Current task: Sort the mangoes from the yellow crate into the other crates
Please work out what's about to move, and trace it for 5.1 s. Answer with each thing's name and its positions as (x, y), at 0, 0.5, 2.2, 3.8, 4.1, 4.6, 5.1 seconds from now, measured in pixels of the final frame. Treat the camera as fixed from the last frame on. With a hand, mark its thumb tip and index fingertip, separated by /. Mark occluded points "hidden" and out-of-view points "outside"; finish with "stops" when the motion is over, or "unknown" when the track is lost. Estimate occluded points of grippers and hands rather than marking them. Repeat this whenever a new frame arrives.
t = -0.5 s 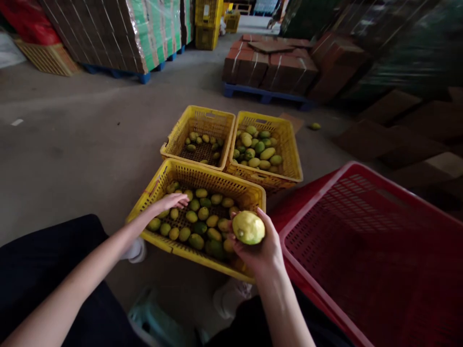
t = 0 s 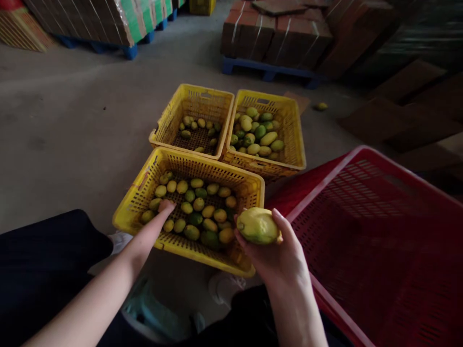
large yellow-green mango: (258, 226) (259, 210) (220, 213) (209, 211) (211, 205) (201, 224) (238, 208)
small yellow-green mango: hidden hidden (183, 196) (183, 193) (182, 184) (170, 212) (192, 204)
right hand: (268, 208)/(263, 210) (256, 210)/(262, 201) (196, 225)/(232, 194) (226, 189)/(210, 192) (228, 182)/(211, 186) (221, 204)/(199, 197) (269, 193)/(251, 188)

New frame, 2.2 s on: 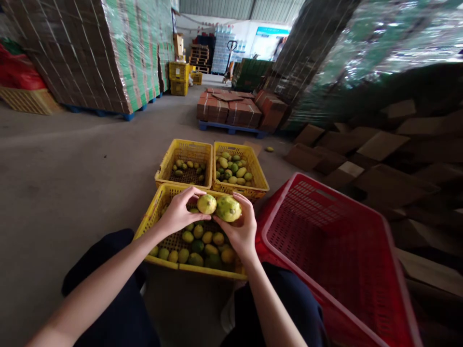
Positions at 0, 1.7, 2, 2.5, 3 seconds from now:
large yellow-green mango: (229, 208) (220, 215) (219, 212) (219, 217) (235, 213)
small yellow-green mango: (207, 203) (200, 208) (197, 203) (201, 213) (204, 217)
left hand: (212, 219)/(206, 199) (200, 194)/(202, 206) (197, 195)/(204, 196) (206, 193)/(209, 212) (206, 200)/(213, 214)
right hand: (217, 218)/(232, 198) (227, 199)/(219, 203) (227, 197)/(218, 200) (229, 202)/(215, 203) (249, 200)/(239, 199)

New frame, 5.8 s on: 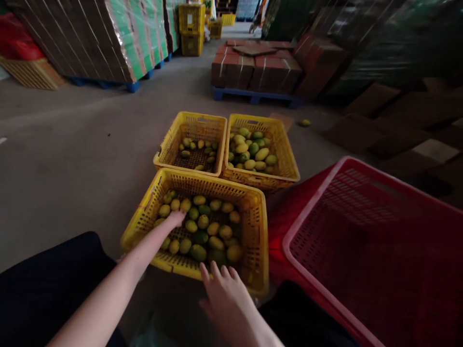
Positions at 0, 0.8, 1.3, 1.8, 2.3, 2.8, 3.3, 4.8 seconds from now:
large yellow mango: (185, 205) (200, 205) (264, 236) (272, 254) (275, 246) (241, 234) (228, 231) (228, 233)
small pale yellow-green mango: hidden hidden hidden (165, 207) (175, 204) (201, 194) (185, 230) (181, 226)
left hand: (183, 227)/(188, 218) (205, 205)/(208, 202) (174, 218)/(173, 217) (170, 217)/(168, 217) (177, 200)/(175, 199) (200, 185)/(204, 193) (198, 240)/(185, 211) (179, 209)/(186, 203)
right hand: (203, 302)/(200, 263) (225, 271)/(228, 222) (245, 236)/(261, 215) (280, 236)/(260, 233) (276, 230)/(256, 230) (234, 226)/(236, 213) (203, 236)/(235, 216) (217, 235)/(233, 216)

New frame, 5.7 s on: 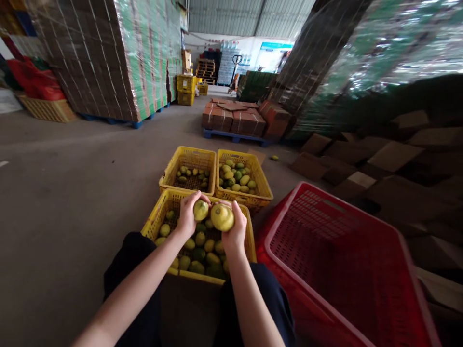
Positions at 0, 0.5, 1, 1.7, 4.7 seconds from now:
large yellow mango: (222, 217) (219, 212) (214, 207) (219, 208) hidden
left hand: (201, 192)/(208, 202) (201, 187)/(205, 193) unknown
right hand: (234, 201)/(222, 204) (231, 200)/(221, 200) (227, 199)/(210, 215) (227, 201)/(209, 218) (220, 271)/(219, 256)

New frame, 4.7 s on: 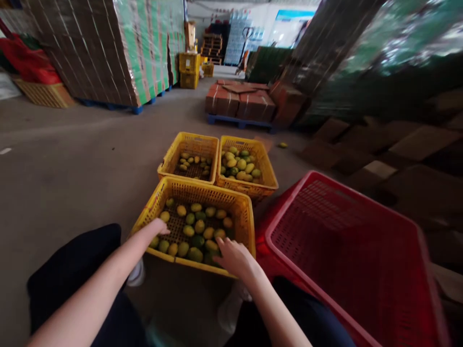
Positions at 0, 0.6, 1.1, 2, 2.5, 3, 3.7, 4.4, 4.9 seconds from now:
large bumpy yellow-green mango: (200, 227) (200, 227) (204, 220) (258, 221) (261, 218) (252, 211) (213, 215) (230, 208) (224, 213)
small bright yellow mango: (173, 249) (173, 249) (173, 249) (173, 249) (181, 239) (190, 228) (190, 201) (205, 198) (191, 199)
right hand: (216, 259)/(216, 244) (183, 265)/(176, 257) (213, 225)/(213, 220) (267, 207)/(255, 208) (270, 207)/(258, 207) (260, 198)/(251, 200) (206, 222)/(216, 203) (220, 215)/(237, 198) (233, 198)/(226, 199)

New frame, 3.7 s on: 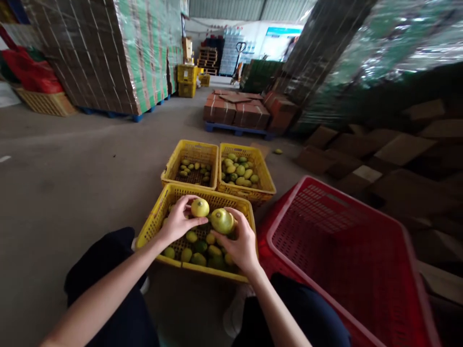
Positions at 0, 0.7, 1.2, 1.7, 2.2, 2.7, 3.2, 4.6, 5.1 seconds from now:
large bumpy yellow-green mango: (222, 221) (238, 215) (232, 219) (233, 210) (226, 212) (225, 214) hidden (246, 229) (243, 233)
small bright yellow mango: (200, 207) (214, 205) (198, 205) (202, 203) (200, 201) (207, 207) (202, 199) (199, 301) (208, 157)
left hand: (209, 219)/(201, 201) (217, 211)/(214, 191) (199, 195)/(206, 196) (199, 190)/(203, 192) (197, 187)/(205, 191) (203, 189)/(209, 197) (198, 188)/(203, 188) (210, 245)/(214, 257) (181, 192)/(185, 193)
right hand: (215, 228)/(224, 209) (228, 220)/(243, 204) (239, 204)/(232, 205) (242, 197)/(233, 196) (237, 194)/(225, 197) (233, 200)/(222, 201) unknown

